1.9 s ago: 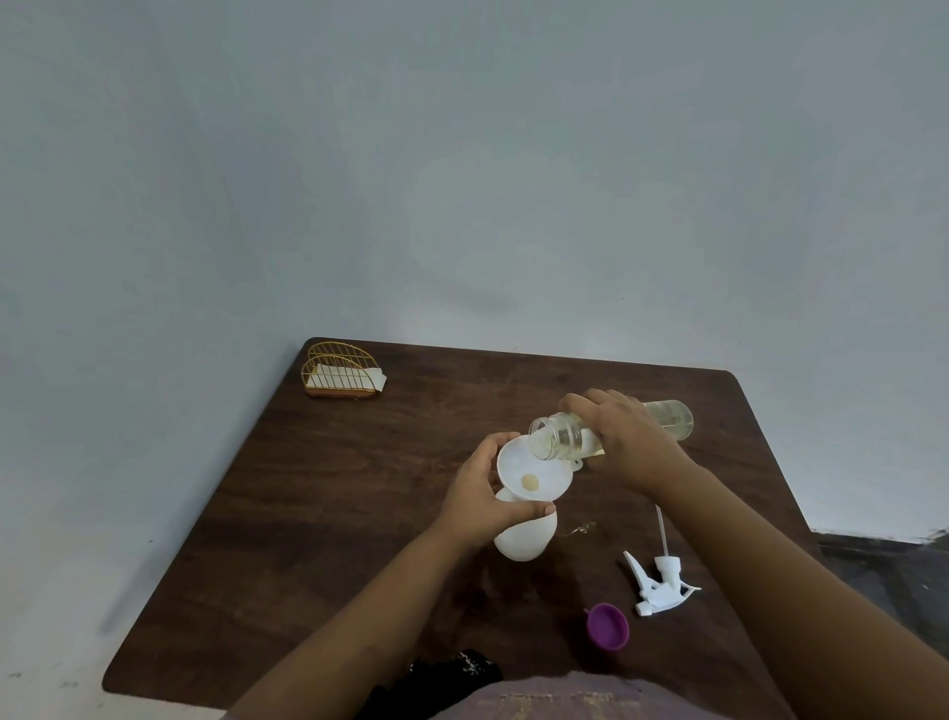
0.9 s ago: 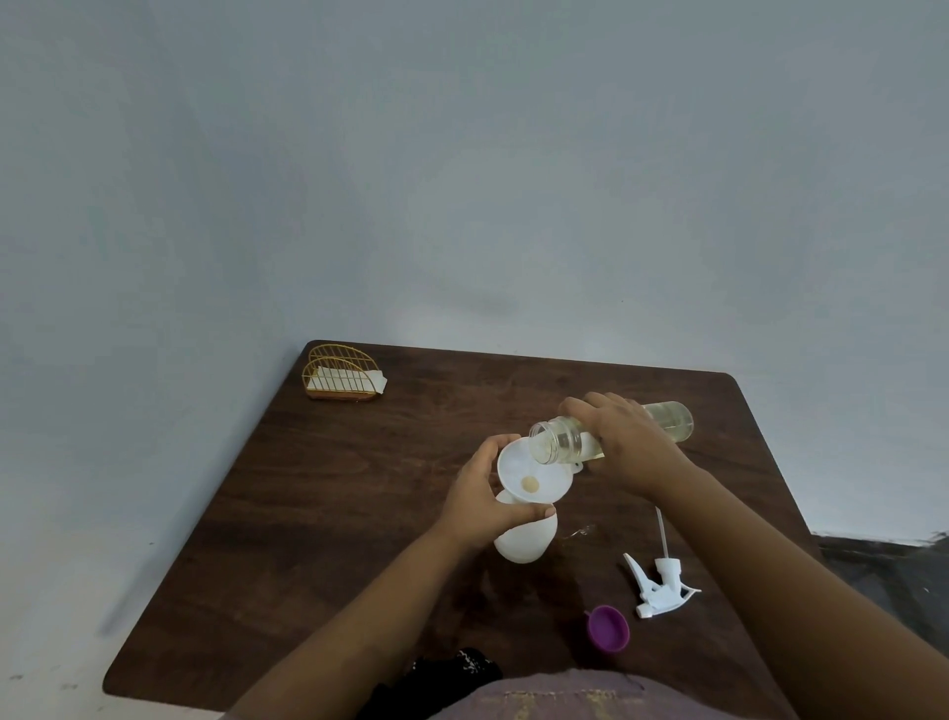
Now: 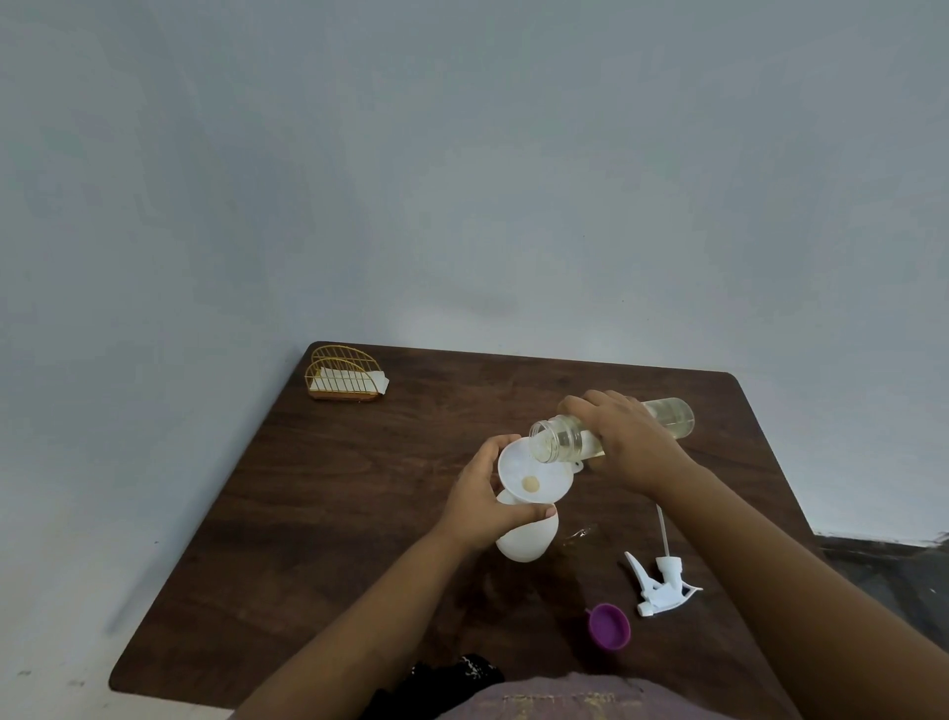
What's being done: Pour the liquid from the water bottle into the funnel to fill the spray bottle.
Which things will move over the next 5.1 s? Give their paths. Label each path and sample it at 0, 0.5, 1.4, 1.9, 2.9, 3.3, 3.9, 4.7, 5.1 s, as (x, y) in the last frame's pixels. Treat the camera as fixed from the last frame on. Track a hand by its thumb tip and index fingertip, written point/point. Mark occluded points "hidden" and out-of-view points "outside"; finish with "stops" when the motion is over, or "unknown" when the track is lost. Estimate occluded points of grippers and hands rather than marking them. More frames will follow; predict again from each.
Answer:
clear plastic water bottle: (614, 429) (615, 429) (614, 436) (622, 444) (627, 444) stops
right hand: (575, 458)/(562, 420) (580, 456)/(563, 418) (581, 459)/(563, 423) (593, 457)/(571, 426) (588, 461)/(574, 423) (600, 452)/(577, 419) stops

